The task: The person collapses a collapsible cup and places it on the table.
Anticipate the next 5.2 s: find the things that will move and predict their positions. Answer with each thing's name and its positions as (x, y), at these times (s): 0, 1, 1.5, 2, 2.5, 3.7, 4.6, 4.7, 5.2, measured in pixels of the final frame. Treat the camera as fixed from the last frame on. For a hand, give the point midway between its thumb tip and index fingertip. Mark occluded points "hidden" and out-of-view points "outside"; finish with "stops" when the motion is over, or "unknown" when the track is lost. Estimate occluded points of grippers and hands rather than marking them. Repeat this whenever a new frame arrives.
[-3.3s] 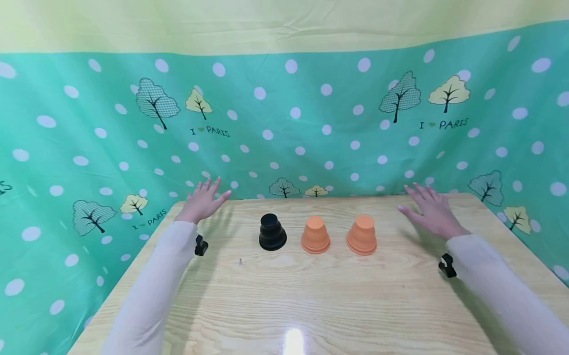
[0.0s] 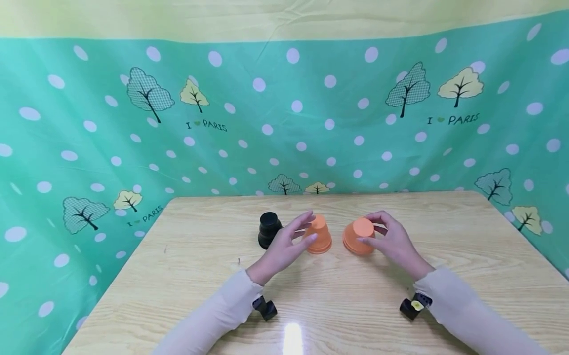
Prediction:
orange collapsible cup: (359, 237) (337, 243) (330, 247) (325, 250) (323, 250) (324, 243) stops
left hand: (313, 224) (321, 224) (320, 229) (317, 235) (314, 234) (313, 228) stops
right hand: (361, 230) (338, 255) (328, 262) (323, 267) (320, 268) (330, 228) stops

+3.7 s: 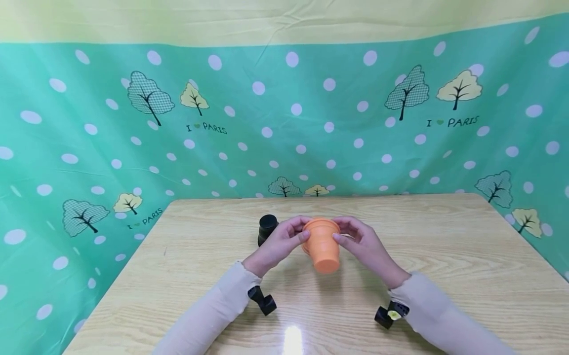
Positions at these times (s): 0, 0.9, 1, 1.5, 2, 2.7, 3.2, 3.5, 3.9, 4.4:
right hand: (329, 230) (325, 233) (325, 233) (326, 230) (332, 227) (335, 224) (333, 225) (327, 230) (321, 235) (320, 237)

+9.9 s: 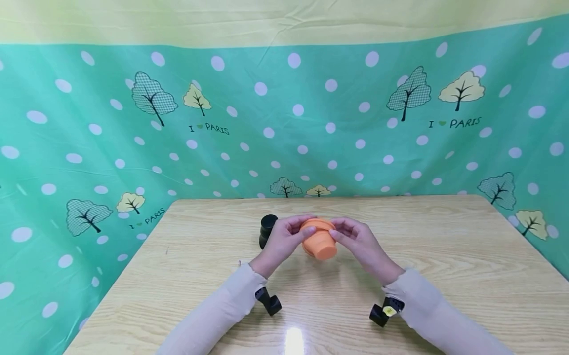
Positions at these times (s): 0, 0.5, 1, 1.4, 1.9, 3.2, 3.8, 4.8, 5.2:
orange collapsible cup: (320, 239) (317, 245) (318, 236) (319, 238) (319, 238) (319, 236) (318, 236) (323, 228) (324, 227)
right hand: (326, 229) (317, 237) (323, 228) (323, 229) (324, 230) (325, 226) (322, 232) (328, 225) (329, 222)

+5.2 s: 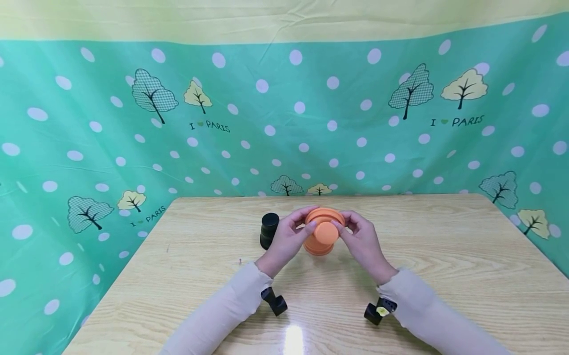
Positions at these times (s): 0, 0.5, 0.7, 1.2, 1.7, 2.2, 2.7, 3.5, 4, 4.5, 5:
orange collapsible cup: (325, 226) (321, 227) (320, 231) (320, 238) (322, 229) (321, 229) (320, 232) (319, 237) (322, 227) (319, 228) (319, 234)
left hand: (315, 216) (312, 214) (313, 217) (317, 224) (314, 214) (316, 219) (315, 221) (321, 226) (315, 217) (314, 219) (317, 223)
right hand: (330, 221) (328, 221) (324, 224) (316, 234) (323, 225) (323, 225) (322, 229) (318, 237) (325, 226) (323, 226) (319, 229)

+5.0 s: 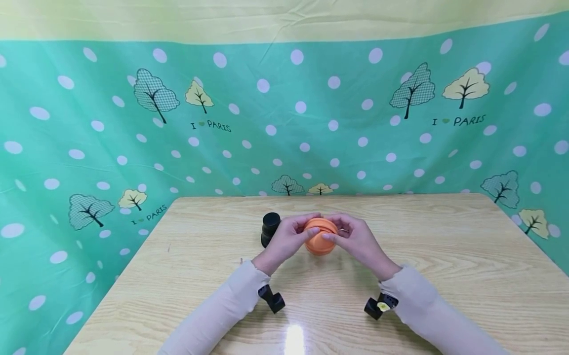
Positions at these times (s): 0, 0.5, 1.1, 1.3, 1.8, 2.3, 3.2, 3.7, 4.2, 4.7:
right hand: (320, 229) (323, 228) (328, 220) (327, 221) (325, 224) (321, 227) (328, 224) (328, 223) (328, 224) (329, 229)

